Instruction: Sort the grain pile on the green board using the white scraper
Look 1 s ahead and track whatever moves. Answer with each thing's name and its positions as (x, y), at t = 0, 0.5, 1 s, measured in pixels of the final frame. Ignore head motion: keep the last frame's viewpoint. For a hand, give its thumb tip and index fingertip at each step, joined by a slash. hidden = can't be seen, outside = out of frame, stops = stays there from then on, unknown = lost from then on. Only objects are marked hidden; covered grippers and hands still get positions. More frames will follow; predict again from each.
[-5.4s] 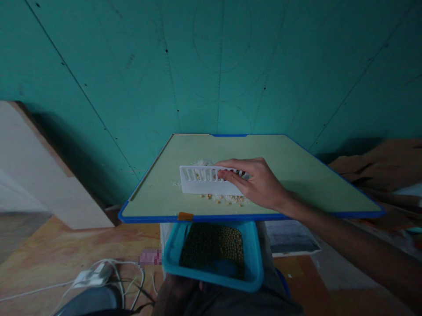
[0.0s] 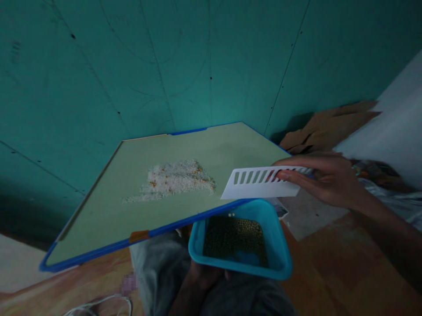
white slotted scraper: (262, 182) (240, 163) (233, 165)
blue plastic basket of beans: (239, 240) (230, 244) (223, 248)
right hand: (279, 173)/(269, 172) (247, 155)/(242, 153) (240, 156)/(236, 155)

